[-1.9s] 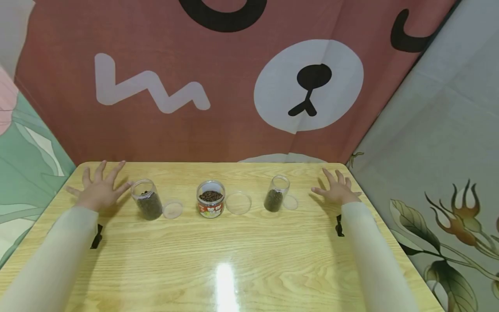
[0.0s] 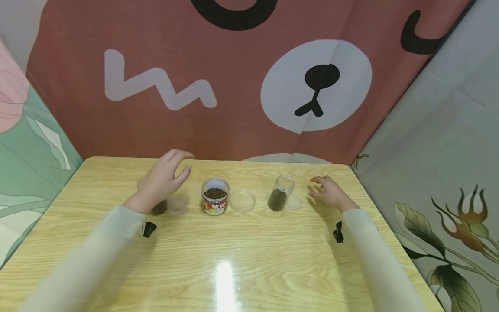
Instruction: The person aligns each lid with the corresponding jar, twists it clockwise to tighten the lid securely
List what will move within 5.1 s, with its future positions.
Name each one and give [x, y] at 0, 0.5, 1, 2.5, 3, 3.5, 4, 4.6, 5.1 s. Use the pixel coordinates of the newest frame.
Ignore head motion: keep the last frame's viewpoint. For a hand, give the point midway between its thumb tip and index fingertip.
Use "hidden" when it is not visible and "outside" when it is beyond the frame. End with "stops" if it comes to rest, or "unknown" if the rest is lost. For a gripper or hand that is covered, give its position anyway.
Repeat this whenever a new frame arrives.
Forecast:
left hand: [194, 163] [214, 166] [237, 173] [267, 194] [275, 192] [278, 188] [282, 185] [286, 187] [287, 186]
right hand: [312, 187] [309, 191] [306, 191] [297, 197] [294, 198] [293, 201] stops

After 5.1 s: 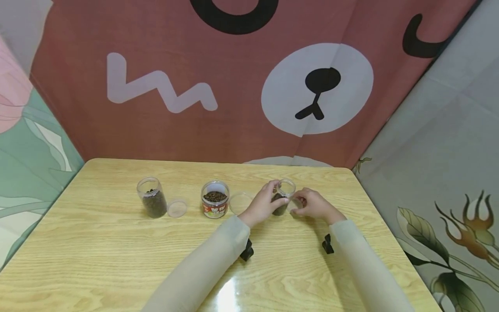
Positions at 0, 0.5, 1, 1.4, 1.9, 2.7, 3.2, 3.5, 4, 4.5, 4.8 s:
slim clear jar with dark contents: [282, 198] [282, 199] [281, 202] [280, 204] [279, 206] [276, 211] [275, 213] stops
small translucent round lid: [296, 204] [296, 204] [297, 203] [298, 198] [295, 192] stops
left hand: [287, 189] [287, 191] [287, 194] [286, 196] [285, 198] [282, 204] [280, 207] [280, 208] stops
right hand: [293, 207] [293, 206] [294, 203] [296, 197] [298, 190] [299, 185] [299, 186] [298, 187] [300, 188] [301, 190] [303, 193]

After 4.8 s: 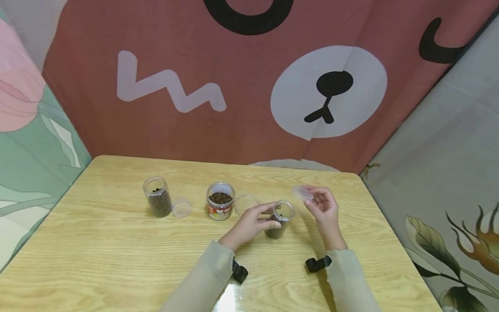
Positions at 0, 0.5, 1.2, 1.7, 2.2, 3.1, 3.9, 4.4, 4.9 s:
small translucent round lid: [302, 193] [301, 197] [293, 203] [289, 205] [287, 207] stops
right hand: [310, 197] [308, 201] [301, 207] [298, 210] [295, 212] [293, 213] [293, 210] [290, 208] [289, 208]

